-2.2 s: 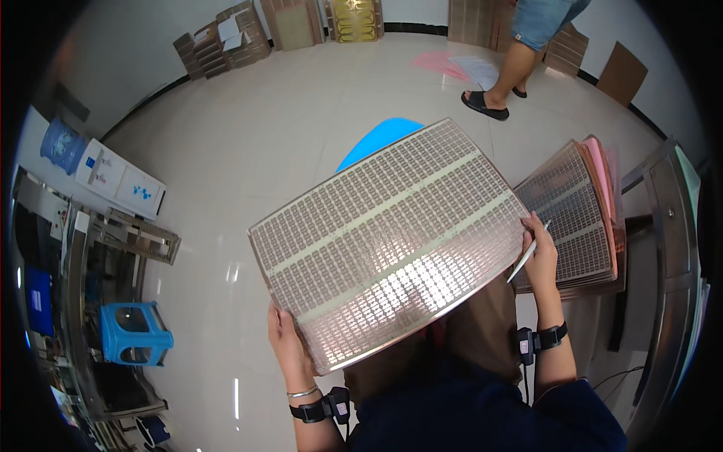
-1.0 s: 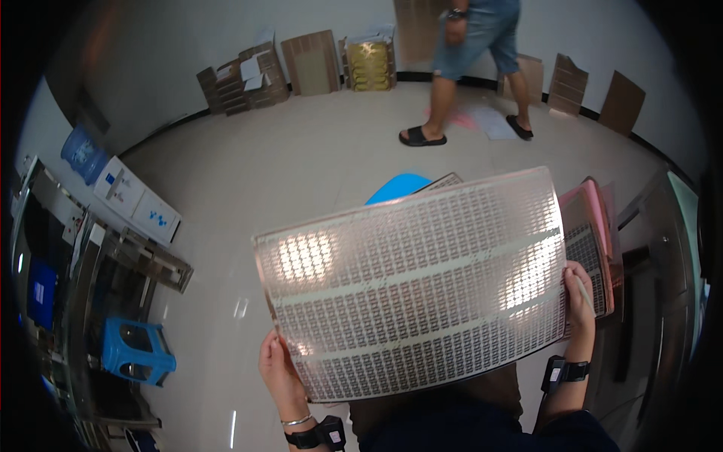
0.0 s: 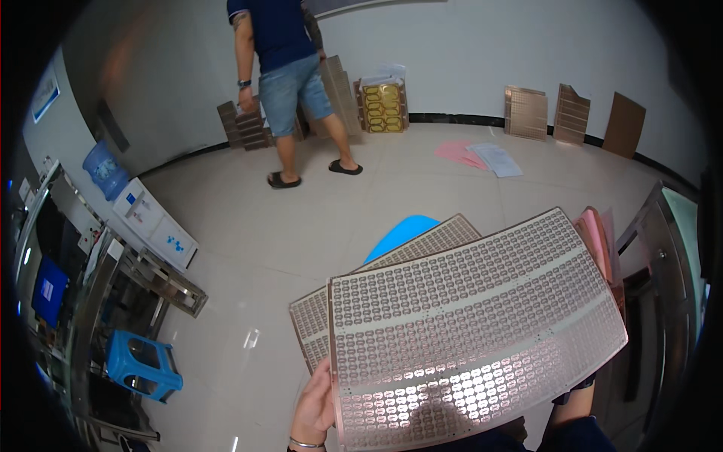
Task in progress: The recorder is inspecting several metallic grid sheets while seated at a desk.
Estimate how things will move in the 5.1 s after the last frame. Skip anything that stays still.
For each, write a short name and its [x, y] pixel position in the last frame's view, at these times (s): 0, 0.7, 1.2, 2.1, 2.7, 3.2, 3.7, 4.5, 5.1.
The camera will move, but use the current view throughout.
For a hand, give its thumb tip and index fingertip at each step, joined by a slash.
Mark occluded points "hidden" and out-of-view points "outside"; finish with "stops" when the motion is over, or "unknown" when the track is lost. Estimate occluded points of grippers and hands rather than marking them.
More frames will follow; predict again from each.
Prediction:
metallic grid sheet: [469, 333] [442, 301] [436, 299] [491, 349] [484, 314] [510, 256] [626, 225] [580, 285] [580, 285]
metallic grid sheet: [412, 246] [412, 246] [412, 246] [412, 246] [412, 246] [412, 246] [412, 246] [412, 246] [409, 316]
white pen: [604, 310] [603, 320] [598, 323] [612, 316] [621, 312] [624, 337] [664, 310] [569, 304] [515, 328]
left hand: [329, 371]/[338, 353] [303, 361]/[301, 343] [292, 366]/[291, 351] [288, 346]/[286, 331] [324, 368]/[322, 349] [283, 341]/[273, 318] [324, 359]/[323, 345] [304, 366]/[307, 359] [316, 365]/[314, 353]
right hand: [596, 272]/[588, 257] [591, 299]/[590, 277] [582, 306]/[585, 284] [603, 278]/[599, 268] [612, 279]/[599, 259] [611, 310]/[599, 288] [660, 263]/[659, 255] [572, 287]/[576, 271] [519, 312]/[518, 297]

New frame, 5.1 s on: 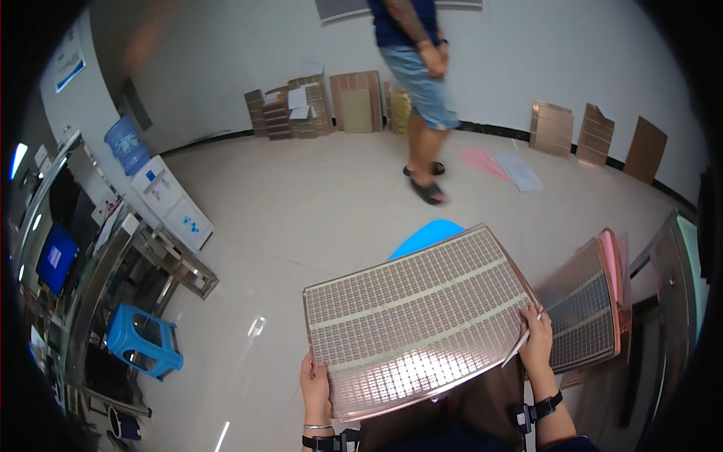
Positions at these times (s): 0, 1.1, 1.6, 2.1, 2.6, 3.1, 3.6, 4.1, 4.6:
metallic grid sheet: [418, 322] [435, 318] [438, 317] [478, 363] [478, 338] [460, 322] [461, 319] [469, 320] [454, 320]
white pen: [520, 342] [593, 328] [589, 343] [599, 343] [607, 342] [614, 342] [611, 342] [611, 342] [606, 337]
left hand: [320, 363]/[319, 350] [293, 355]/[299, 348] [284, 360]/[289, 354] [250, 313]/[257, 304] [333, 371]/[340, 351] [339, 355]/[340, 337] [326, 360]/[323, 342] [317, 361]/[317, 346] [320, 363]/[316, 344]
right hand: [525, 327]/[526, 313] [578, 307]/[569, 302] [570, 319]/[564, 313] [607, 289]/[601, 279] [610, 327]/[607, 311] [606, 311]/[602, 292] [599, 309]/[592, 293] [599, 311]/[590, 296] [595, 317]/[593, 298]

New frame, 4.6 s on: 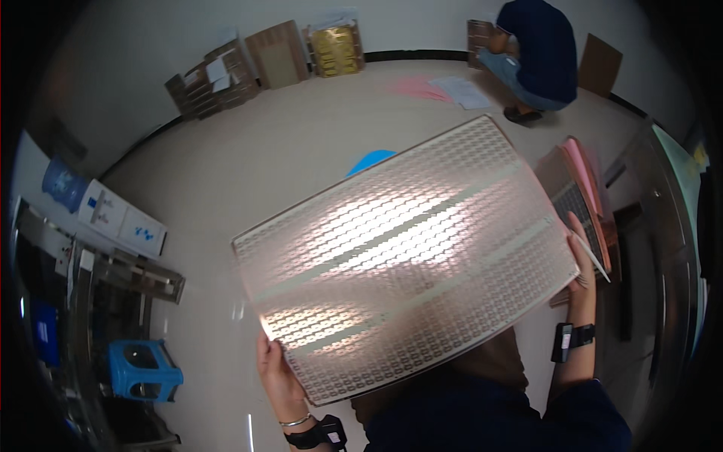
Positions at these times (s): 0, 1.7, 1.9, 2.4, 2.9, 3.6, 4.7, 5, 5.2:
metallic grid sheet: [407, 260] [452, 278] [452, 269] [458, 266] [444, 269] [394, 261] [395, 252] [402, 255] [412, 256]
white pen: [591, 255] hidden hidden [609, 260] [601, 253] [587, 251] [584, 251] [584, 248] [576, 240]
left hand: [273, 342]/[266, 321] [294, 341]/[306, 323] [297, 339]/[304, 322] [297, 342]/[293, 323] [285, 337]/[288, 322] [258, 328]/[261, 313] [245, 328]/[252, 312] stops
right hand: [574, 234]/[567, 212] [647, 266]/[640, 245] [649, 273]/[643, 252] [643, 272]/[635, 250] [605, 236]/[590, 212] [562, 230]/[547, 215] [560, 228]/[542, 212] [555, 223]/[538, 210] [543, 218]/[526, 207]

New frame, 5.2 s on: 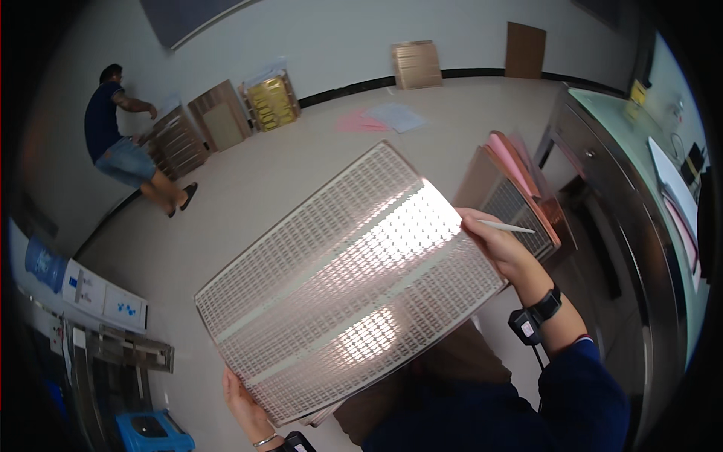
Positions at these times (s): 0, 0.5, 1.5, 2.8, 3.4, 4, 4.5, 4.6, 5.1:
metallic grid sheet: [352, 282] [355, 292] [384, 328] [357, 283] [369, 280] [517, 94] [489, 231] [490, 231] [486, 221]
metallic grid sheet: [231, 331] [231, 331] [231, 331] [231, 331] [231, 331] [231, 331] [231, 331] [231, 331] [341, 299]
white pen: [505, 227] [495, 225] hidden [548, 244] [536, 249] [636, 239] [513, 244] [517, 235] [476, 255]
left hand: [228, 372]/[233, 359] [229, 373]/[233, 360] [259, 363]/[251, 348] [248, 369]/[245, 352] [247, 371]/[246, 356] [280, 358]/[276, 346] [290, 363]/[289, 350] [290, 364]/[289, 351] [262, 378]/[255, 368]
right hand: [465, 217]/[448, 213] [455, 219]/[436, 219] [503, 199]/[505, 175] [521, 236]/[504, 215] [503, 246]/[487, 234] [626, 178]/[619, 164] [512, 226]/[513, 220] [517, 222]/[517, 213] [468, 241]/[465, 223]

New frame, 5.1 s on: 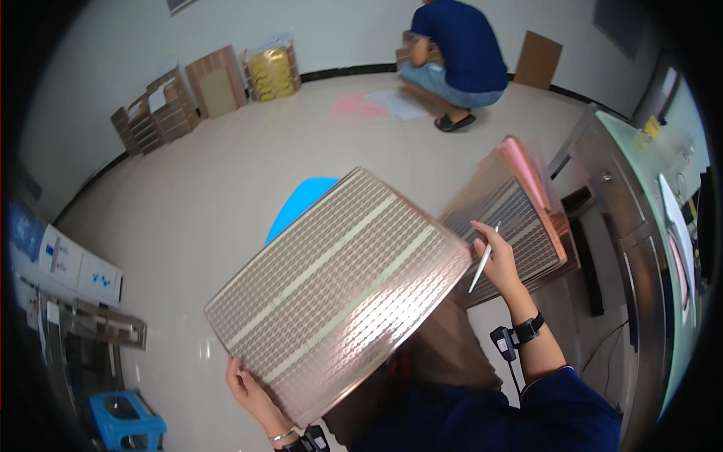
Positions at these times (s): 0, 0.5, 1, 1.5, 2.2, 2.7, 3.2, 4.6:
metallic grid sheet: [339, 294] [316, 303] [313, 292] [379, 324] [406, 306] [376, 292] [374, 295] [398, 301]
white pen: [483, 260] [456, 282] [494, 249] [556, 250] [561, 260] [563, 266] [555, 268] hidden
left hand: [244, 372]/[237, 360] [229, 381]/[232, 368] [217, 393]/[221, 376] [211, 381]/[204, 366] [254, 378]/[262, 359] [251, 370]/[251, 349] [246, 375]/[246, 357] [244, 375]/[239, 360]
right hand: [477, 245]/[476, 226] [456, 257]/[449, 245] [478, 232]/[470, 224] [536, 217]/[530, 205] [547, 236]/[538, 217] [540, 236]/[524, 221] [531, 243]/[517, 228] [529, 181]/[515, 165]

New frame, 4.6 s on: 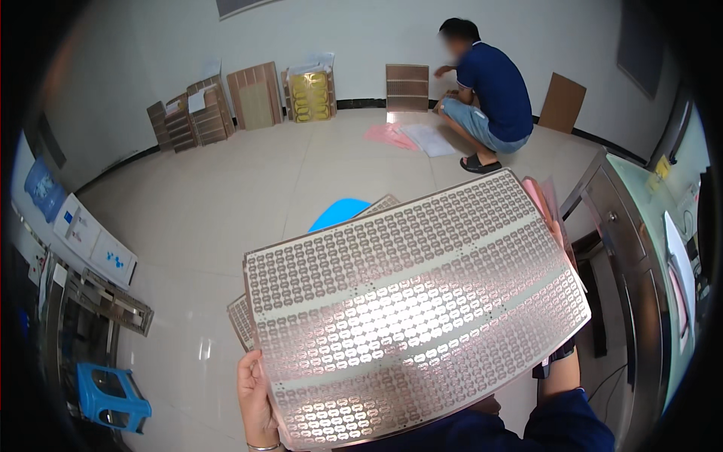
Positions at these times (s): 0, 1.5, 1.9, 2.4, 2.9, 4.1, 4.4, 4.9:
metallic grid sheet: [416, 311] [542, 162] [503, 264] [505, 256] stops
metallic grid sheet: [239, 316] [239, 316] [239, 316] [239, 316] [344, 307] [344, 311] [332, 312] [323, 299]
white pen: hidden [627, 278] [532, 273] [494, 287] [467, 317] [467, 313] [463, 313] [487, 258]
left hand: [259, 368]/[256, 354] [253, 367]/[246, 351] [262, 378]/[253, 361] [260, 380]/[248, 368] [253, 374]/[251, 364] [250, 373]/[247, 362] [241, 374]/[236, 362] [222, 376]/[225, 365]
right hand: [535, 215]/[524, 201] [623, 233]/[618, 218] [536, 256]/[533, 249] [494, 266]/[493, 251] [472, 290]/[466, 282] [474, 289]/[470, 279] [472, 289]/[468, 279] [473, 252]/[469, 243]

